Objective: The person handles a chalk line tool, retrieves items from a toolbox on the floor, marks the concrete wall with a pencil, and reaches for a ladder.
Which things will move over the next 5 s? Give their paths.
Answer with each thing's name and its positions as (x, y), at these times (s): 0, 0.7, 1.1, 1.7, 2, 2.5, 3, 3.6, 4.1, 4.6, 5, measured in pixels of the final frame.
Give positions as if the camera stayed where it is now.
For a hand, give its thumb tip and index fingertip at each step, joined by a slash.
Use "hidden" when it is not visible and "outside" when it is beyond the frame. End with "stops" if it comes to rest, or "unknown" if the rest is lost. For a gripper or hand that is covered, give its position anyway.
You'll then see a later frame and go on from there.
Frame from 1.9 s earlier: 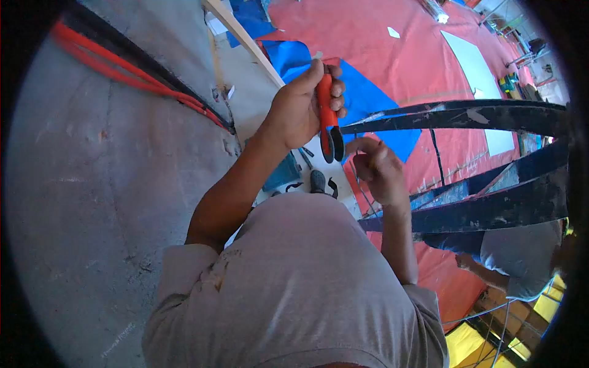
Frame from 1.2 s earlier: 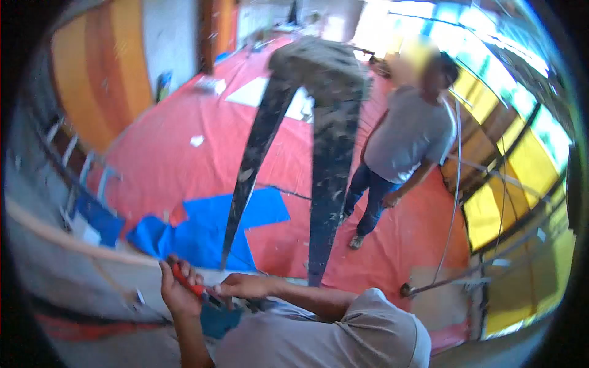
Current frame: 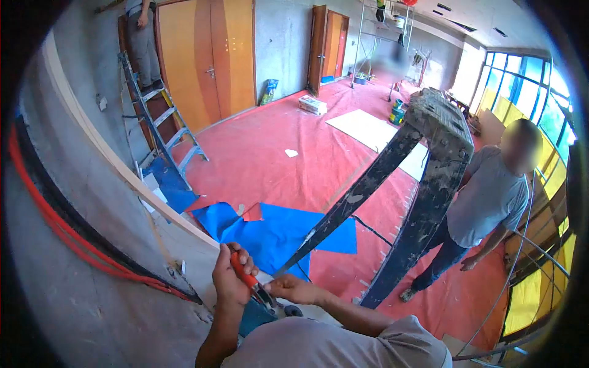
orange chalk line reel: (248, 278) (240, 283) (236, 282) (227, 279) (200, 278) (196, 286) (205, 289) (203, 288) (202, 288) (181, 288) (197, 287)
yellow pencil: hidden (273, 283) (275, 274) hidden hidden hidden hidden (240, 289) hidden hidden hidden
left hand: (220, 244)/(236, 248) (208, 253)/(223, 256) (202, 252)/(218, 254) (190, 255)/(206, 257) (165, 253)/(179, 255) (159, 265)/(174, 264) (167, 267)/(184, 266) (168, 265)/(184, 265) (163, 267)/(178, 266) (147, 271)/(161, 268) (158, 267)/(173, 266)
right hand: (268, 284)/(264, 295) (267, 291)/(251, 288) (270, 281)/(258, 290) (252, 293)/(239, 283) (263, 289)/(257, 297) (237, 281)/(231, 281) (239, 289)/(235, 292) (234, 291)/(226, 298) (254, 303)/(246, 305) (243, 296)/(240, 303) (222, 289)/(215, 290)

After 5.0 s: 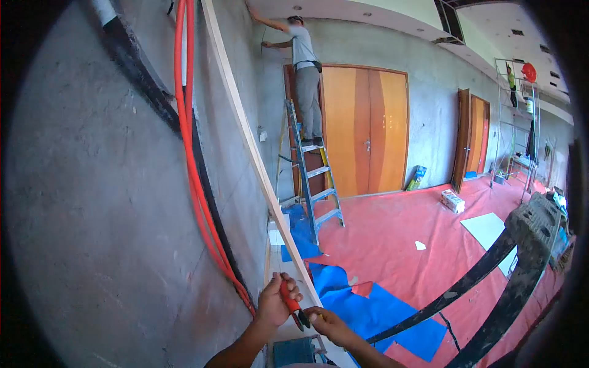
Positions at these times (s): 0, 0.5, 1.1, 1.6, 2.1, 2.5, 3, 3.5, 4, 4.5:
orange chalk line reel: (292, 303) (302, 303) (291, 307) (284, 301) (294, 295) (303, 294) (319, 297) (307, 278) (325, 256) (339, 247)
left hand: (273, 274)/(285, 279) (284, 274)/(296, 280) (272, 275)/(285, 281) (264, 269)/(276, 274) (278, 263)/(292, 269) (292, 266)/(302, 272) (306, 266)/(317, 271) (290, 243)/(303, 249) (305, 217)/(318, 220) (324, 209)/(335, 211)
right hand: (310, 314)/(302, 315) (323, 313)/(310, 318) (344, 332)/(328, 350) (328, 320)/(312, 324) (323, 305)/(311, 308) (322, 312)/(309, 313) (337, 313)/(325, 318) (368, 330)/(348, 345) (524, 332)/(532, 320) (527, 307)/(516, 301)

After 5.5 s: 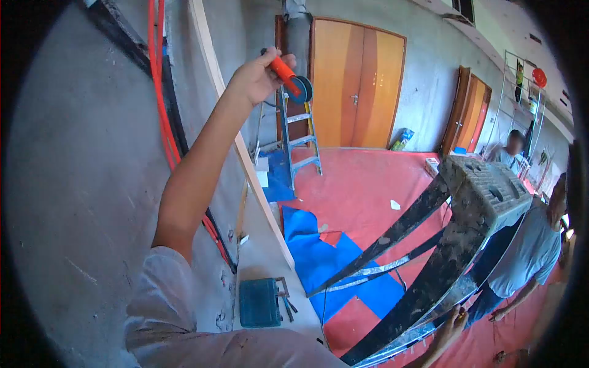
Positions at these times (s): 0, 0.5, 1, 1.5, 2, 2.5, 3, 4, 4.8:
orange chalk line reel: (287, 75) (263, 131) (234, 282) (238, 348) outside (347, 360) outside hidden (233, 336)
yellow pencil: hidden hidden hidden (332, 337) hidden hidden hidden hidden (457, 326)
left hand: (272, 48)/(280, 52) (246, 99)/(259, 104) (213, 236)/(238, 234) (220, 337)/(245, 329) (300, 343)/(312, 334) (367, 329)/(372, 325) (412, 359)/(421, 342) outside (222, 325)/(234, 307)
right hand: (460, 307)/(458, 308) (474, 325)/(470, 326) outside/(387, 362) (316, 339)/(318, 336) (322, 339)/(299, 332) (357, 366)/(349, 350) outside/(379, 354) (217, 137)/(217, 144) (462, 324)/(475, 301)

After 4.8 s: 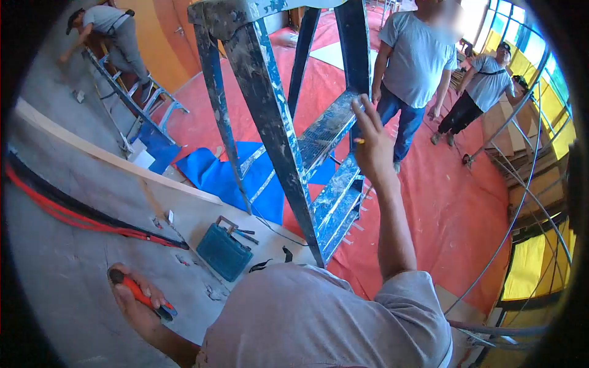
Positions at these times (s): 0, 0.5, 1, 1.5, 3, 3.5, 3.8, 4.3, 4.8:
orange chalk line reel: (140, 294) (142, 291) (143, 275) (142, 239) (116, 115) (136, 73) (136, 64) (125, 62) (124, 44)
yellow pencil: (360, 141) (293, 177) (225, 217) (173, 247) hidden hidden (152, 49) (147, 41) (152, 37)
left hand: (113, 289)/(127, 270) (114, 287)/(126, 278) (113, 266)/(125, 259) (106, 220)/(120, 213) (88, 97)/(95, 97) (127, 59)/(133, 59) (130, 47)/(137, 46) (123, 53)/(120, 54) (120, 41)/(122, 41)
right hand: (366, 137)/(356, 104) (353, 143)/(337, 119) (398, 147)/(388, 117) (159, 257)/(159, 248) (110, 109)/(115, 119) (142, 64)/(144, 73) (144, 51)/(145, 54) (143, 41)/(143, 44) (148, 41)/(147, 45)

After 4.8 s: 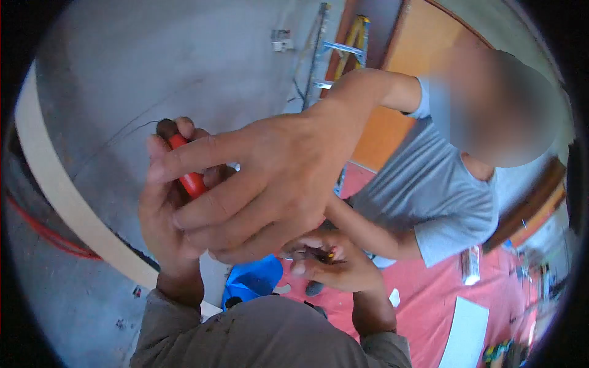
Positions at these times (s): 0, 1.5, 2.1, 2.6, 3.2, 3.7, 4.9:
orange chalk line reel: (189, 170) (494, 165) hidden hidden hidden hidden hidden
yellow pencil: (329, 256) (449, 167) (413, 150) (383, 138) (378, 117) (373, 46) hidden
chalk line end pin with string: hidden hidden (389, 72) (355, 77) (380, 26) (373, 25) hidden
left hand: (135, 167)/(156, 163) (449, 168)/(443, 164) (399, 117)/(390, 114) (373, 128)/(369, 125) (367, 98)/(366, 100) (378, 41)/(373, 41) unknown
right hand: (293, 268)/(285, 257) (445, 166)/(442, 166) (400, 125)/(397, 118) (360, 82)/(356, 79) (382, 29)/(378, 31) (374, 28)/(370, 28) unknown

